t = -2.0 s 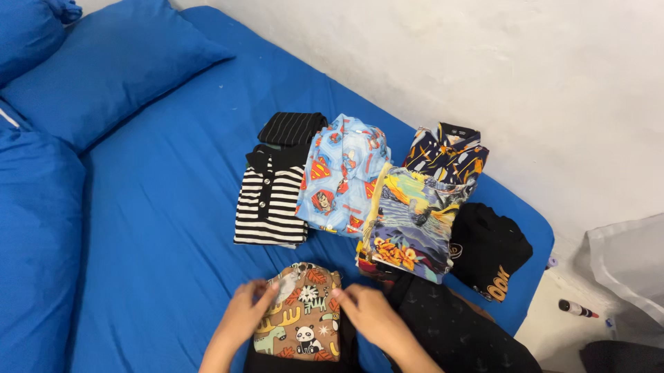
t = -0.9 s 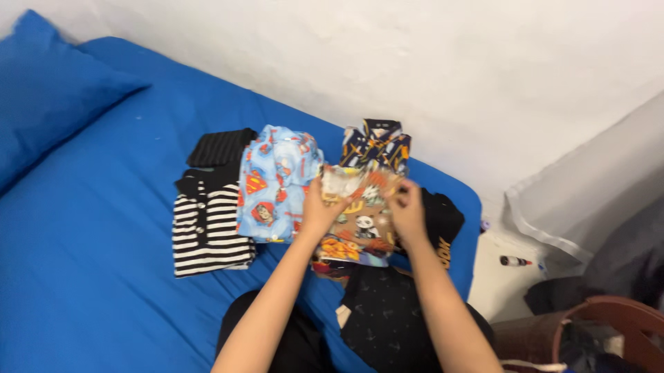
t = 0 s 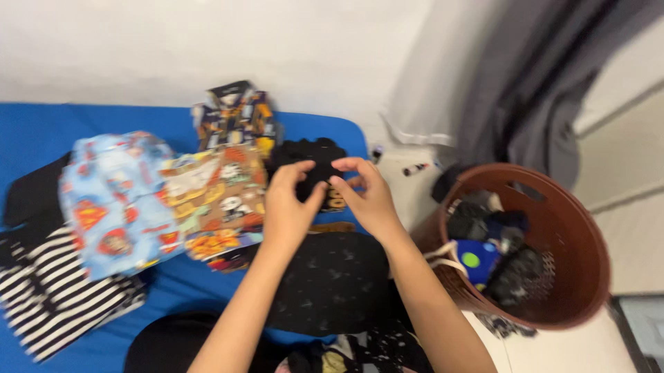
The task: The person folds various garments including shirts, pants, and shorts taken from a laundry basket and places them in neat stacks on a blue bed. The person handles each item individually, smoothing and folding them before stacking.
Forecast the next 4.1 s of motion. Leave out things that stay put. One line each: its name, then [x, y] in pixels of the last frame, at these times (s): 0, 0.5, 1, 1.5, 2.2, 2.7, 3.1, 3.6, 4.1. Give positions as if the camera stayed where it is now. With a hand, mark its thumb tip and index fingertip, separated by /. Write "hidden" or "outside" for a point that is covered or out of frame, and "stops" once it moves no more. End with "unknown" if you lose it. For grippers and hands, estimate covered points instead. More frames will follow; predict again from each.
blue polka-dot garment: [476, 260] [476, 264] [487, 254] [395, 233] [352, 253] [272, 254] [169, 210] [175, 189] [155, 194]
left hand: [323, 186]/[310, 165] [476, 258]/[478, 226] [482, 253]/[470, 250] [336, 191]/[406, 188] [308, 280]/[321, 266] [226, 306]/[197, 278] [145, 265]/[116, 257] [173, 233]/[163, 236] [147, 253]/[130, 248]
right hand: [334, 181]/[336, 166] [468, 260]/[481, 230] [485, 235]/[488, 239] [401, 308]/[389, 288] [376, 257]/[375, 244] [275, 216]/[273, 211] [160, 189]/[131, 163] [129, 218]/[106, 190] [111, 205]/[94, 174]

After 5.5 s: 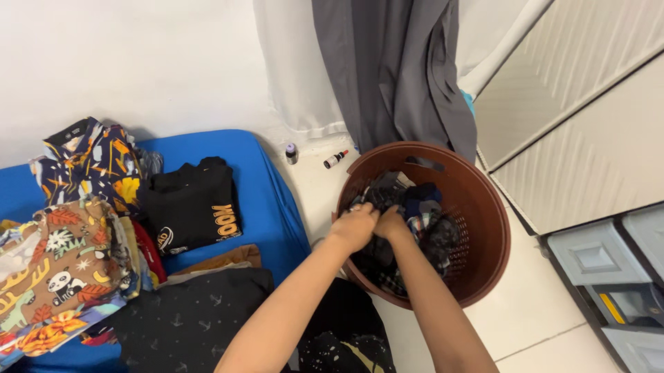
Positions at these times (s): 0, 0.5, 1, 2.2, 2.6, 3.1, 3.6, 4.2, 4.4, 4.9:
black and gray pinstriped garment: [380, 207] [381, 221] [381, 222] [269, 225] [39, 329] outside outside outside outside outside
left hand: [368, 230]/[375, 216] [373, 226]/[375, 214] [374, 230]/[373, 220] [248, 230]/[256, 217] outside outside outside outside outside [167, 264]/[143, 223]
right hand: [365, 222]/[399, 204] [396, 222]/[392, 215] [395, 228]/[401, 205] [291, 213]/[293, 207] [77, 292]/[84, 269] outside outside outside outside [202, 231]/[214, 205]

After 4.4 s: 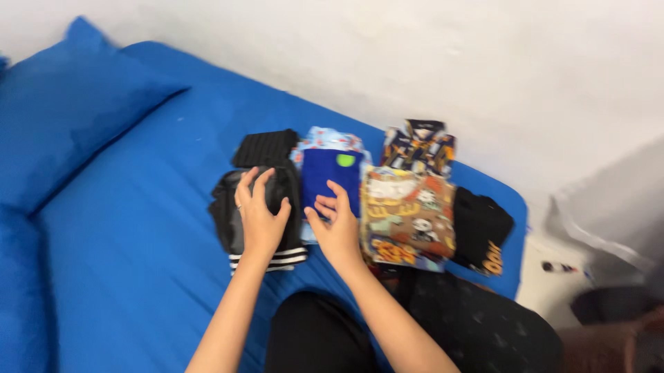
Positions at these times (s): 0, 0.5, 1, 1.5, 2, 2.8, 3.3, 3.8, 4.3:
gray button-up shirt bundled with green plaid shirt: hidden outside outside [656, 354] outside outside outside outside [261, 356]
left hand: [288, 200]/[272, 170] [550, 281]/[560, 243] [656, 363]/outside [624, 342]/[642, 325] outside/[629, 343] [661, 305]/outside [603, 315]/[589, 284] outside/[297, 322] [192, 347]/[207, 319]
right hand: [308, 210]/[329, 182] [549, 268]/[567, 255] [660, 353]/outside [571, 351]/[619, 351] outside outside outside outside/[371, 340] [292, 350]/[284, 331]

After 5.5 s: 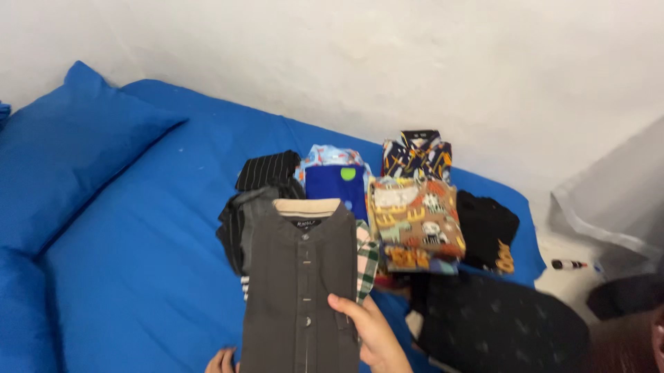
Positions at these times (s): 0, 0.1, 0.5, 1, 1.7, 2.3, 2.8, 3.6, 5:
gray button-up shirt bundled with green plaid shirt: [304, 292] [307, 308] outside outside outside [338, 366] [351, 353] [340, 339] [300, 302]
left hand: [238, 321]/[234, 316] [236, 331]/[233, 325] outside outside outside outside/[318, 366] [336, 351]/[317, 320] [331, 352]/[303, 329] outside
right hand: [338, 305]/[336, 288] [334, 329]/[330, 309] outside outside outside outside/[354, 371] [368, 342]/[390, 324] [361, 344]/[390, 323] outside

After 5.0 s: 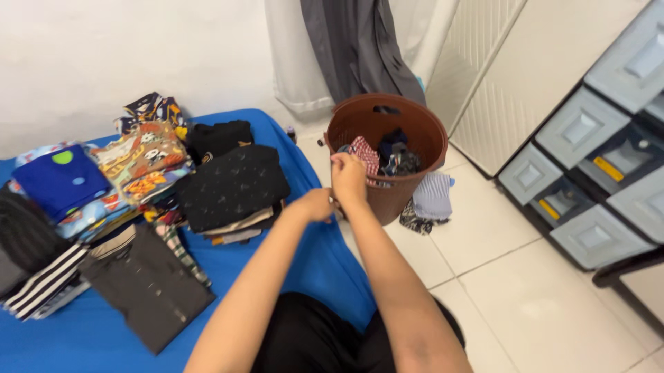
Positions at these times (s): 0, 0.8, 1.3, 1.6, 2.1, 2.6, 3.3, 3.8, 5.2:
red and white gingham shirt: [363, 155] [365, 150] [363, 167] [355, 186] [351, 177] [367, 126] [353, 148] [303, 168] [134, 249]
left hand: [337, 205]/[336, 201] [379, 150]/[365, 159] [371, 173]/[364, 173] [363, 186]/[356, 186] [346, 159]/[346, 154] [330, 124]/[351, 151] [331, 132]/[346, 135] [294, 178]/[298, 172] [118, 253]/[56, 257]
right hand: [337, 161]/[334, 159] [382, 139]/[380, 137] [361, 171]/[381, 163] [356, 199]/[371, 185] [341, 194]/[347, 181] [374, 136]/[373, 130] [376, 121]/[381, 125] [317, 138]/[316, 120] [169, 228]/[169, 210]

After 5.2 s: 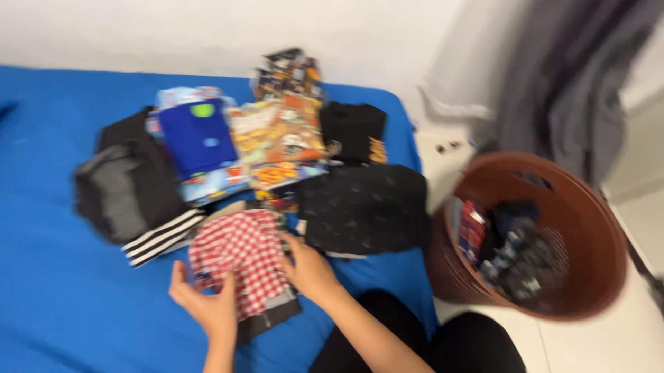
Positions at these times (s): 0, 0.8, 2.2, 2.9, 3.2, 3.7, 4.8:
dark mottled camouflage shorts: [533, 267] hidden [549, 206] [511, 209] [448, 198] [356, 200] [281, 130]
left hand: [231, 272]/[179, 264] [523, 217]/[519, 203] [516, 186]/[513, 211] [494, 178]/[507, 178] [411, 160]/[453, 164] [341, 188]/[352, 175] [272, 140]/[236, 126]
right hand: [282, 259]/[285, 236] [539, 214]/[534, 201] [547, 215]/[558, 193] [516, 201]/[518, 181] [448, 196]/[447, 188] [389, 170]/[378, 149] [310, 128]/[317, 105]

